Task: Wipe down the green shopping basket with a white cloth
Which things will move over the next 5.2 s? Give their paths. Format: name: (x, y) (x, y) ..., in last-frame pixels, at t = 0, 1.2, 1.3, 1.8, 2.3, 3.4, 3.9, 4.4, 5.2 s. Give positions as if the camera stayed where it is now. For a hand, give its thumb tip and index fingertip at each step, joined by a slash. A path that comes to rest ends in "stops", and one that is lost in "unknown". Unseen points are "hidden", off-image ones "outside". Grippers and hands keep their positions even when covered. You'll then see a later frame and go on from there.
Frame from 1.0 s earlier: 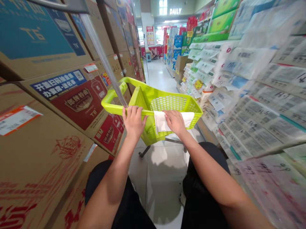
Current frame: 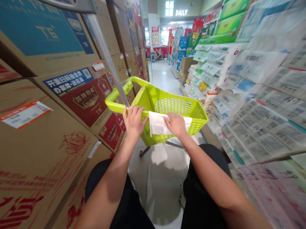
white cloth: (169, 123) (187, 122) (188, 123) (165, 123) (188, 123) (178, 124) (183, 122) (165, 121) (179, 123)
right hand: (164, 118)/(166, 118) (189, 115)/(188, 119) (190, 115)/(189, 119) (163, 116)/(163, 119) (188, 116)/(187, 119) (173, 114)/(175, 120) (181, 116)/(182, 119) (158, 121)/(160, 112) (172, 120)/(175, 115)

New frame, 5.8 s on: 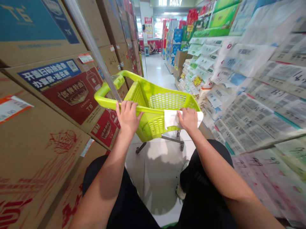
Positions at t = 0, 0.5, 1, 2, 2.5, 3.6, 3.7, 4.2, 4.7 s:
white cloth: (182, 119) (161, 116) (182, 118) (175, 118) (157, 117) (178, 118) (182, 118) (169, 117) (185, 118)
right hand: (178, 112)/(180, 111) (151, 118)/(157, 107) (178, 113)/(181, 111) (171, 116)/(174, 111) (152, 121)/(155, 108) (177, 113)/(179, 113) (181, 112)/(183, 114) (157, 114)/(158, 111) (176, 114)/(176, 113)

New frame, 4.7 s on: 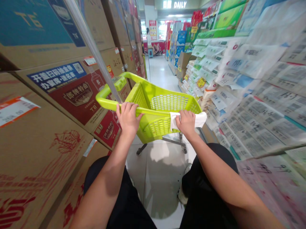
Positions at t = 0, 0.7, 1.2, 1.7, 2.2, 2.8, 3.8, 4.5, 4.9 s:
white cloth: (188, 120) (184, 122) (169, 119) (178, 121) (167, 120) (173, 119) (170, 118) (187, 120) (185, 118)
left hand: (141, 113)/(139, 107) (139, 114)/(136, 108) (147, 115)/(146, 108) (143, 115)/(141, 108) (144, 115)/(143, 108) (147, 115)/(147, 108) (148, 115)/(147, 109) (145, 116)/(143, 109) (135, 115)/(128, 100)
right hand: (178, 116)/(179, 116) (173, 117)/(173, 117) (157, 114)/(158, 113) (166, 119)/(168, 114) (151, 117)/(158, 113) (157, 117)/(164, 114) (153, 117)/(160, 113) (174, 117)/(179, 116) (174, 112)/(173, 114)

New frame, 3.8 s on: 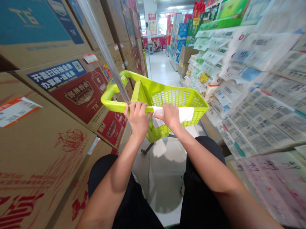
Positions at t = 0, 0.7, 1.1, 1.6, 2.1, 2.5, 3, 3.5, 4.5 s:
lime green shopping cart: (158, 106) (157, 107) (156, 107) (154, 108) (160, 111) (158, 110) (158, 111) (162, 108) (168, 107)
white cloth: (173, 114) (190, 117) (188, 114) (183, 106) (175, 95) (170, 107) (171, 113) (171, 111) hidden
left hand: (149, 111)/(148, 105) (146, 113)/(144, 105) (137, 112)/(129, 96) (127, 108)/(124, 101) (141, 110)/(137, 101) (140, 108)/(137, 99) (140, 109)/(131, 102) (156, 111)/(148, 104) (158, 108)/(148, 92)
right hand: (155, 113)/(162, 110) (176, 113)/(182, 112) (177, 108)/(176, 111) (189, 97)/(188, 108) (182, 77)/(177, 83) (162, 92)/(165, 104) (162, 104)/(160, 108) (167, 104)/(160, 102) unknown

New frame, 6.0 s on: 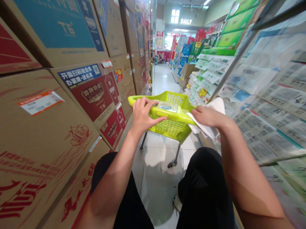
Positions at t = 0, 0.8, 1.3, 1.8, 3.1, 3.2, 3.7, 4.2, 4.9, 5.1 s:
lime green shopping cart: (167, 116) (168, 115) (167, 114) (169, 113) (174, 113) (173, 112) (173, 112) (173, 114) stops
white cloth: (208, 118) (206, 114) (194, 115) (186, 98) (189, 116) (189, 116) (187, 117) (188, 119) (193, 120) (194, 119)
left hand: (167, 119)/(157, 104) (161, 118)/(150, 107) (165, 117)/(153, 109) (166, 111)/(161, 101) (153, 107)/(151, 113) (153, 108)/(151, 113) (152, 108)/(150, 114) (151, 109)/(149, 115) (155, 111)/(152, 117) (156, 112)/(153, 118)
right hand: (191, 110)/(193, 118) (211, 98)/(204, 110) (168, 113)/(167, 102) (189, 83)/(177, 93) (181, 105)/(181, 106) (178, 107)/(179, 104) (172, 103)/(177, 109) (172, 107)/(181, 112) (176, 106)/(184, 114) (179, 105)/(184, 113)

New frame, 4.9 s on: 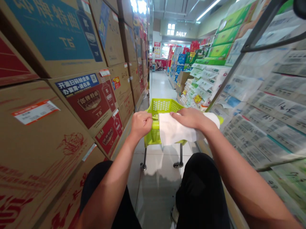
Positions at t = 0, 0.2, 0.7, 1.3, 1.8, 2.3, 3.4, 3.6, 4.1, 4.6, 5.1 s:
white cloth: (186, 127) (188, 126) (189, 128) (188, 127) (187, 125) (187, 127) (188, 131) (192, 129) (196, 136) (191, 132) (187, 130)
left hand: (150, 119)/(147, 124) (151, 120)/(148, 125) (151, 119)/(148, 125) (152, 119)/(149, 124) (148, 118)/(146, 124) (149, 119)/(147, 125) (149, 120)/(147, 125) (146, 120)/(144, 126) (147, 120)/(146, 126) (145, 119)/(143, 125) (143, 119)/(141, 124)
right hand: (170, 114)/(179, 121) (173, 113)/(179, 120) (172, 113)/(181, 122) (172, 121)/(180, 119) (172, 128)/(176, 114) (171, 122)/(177, 118) (179, 115)/(185, 125) (182, 124)/(184, 121) (192, 119)/(199, 130) (194, 116)/(198, 125) (196, 120)/(199, 127)

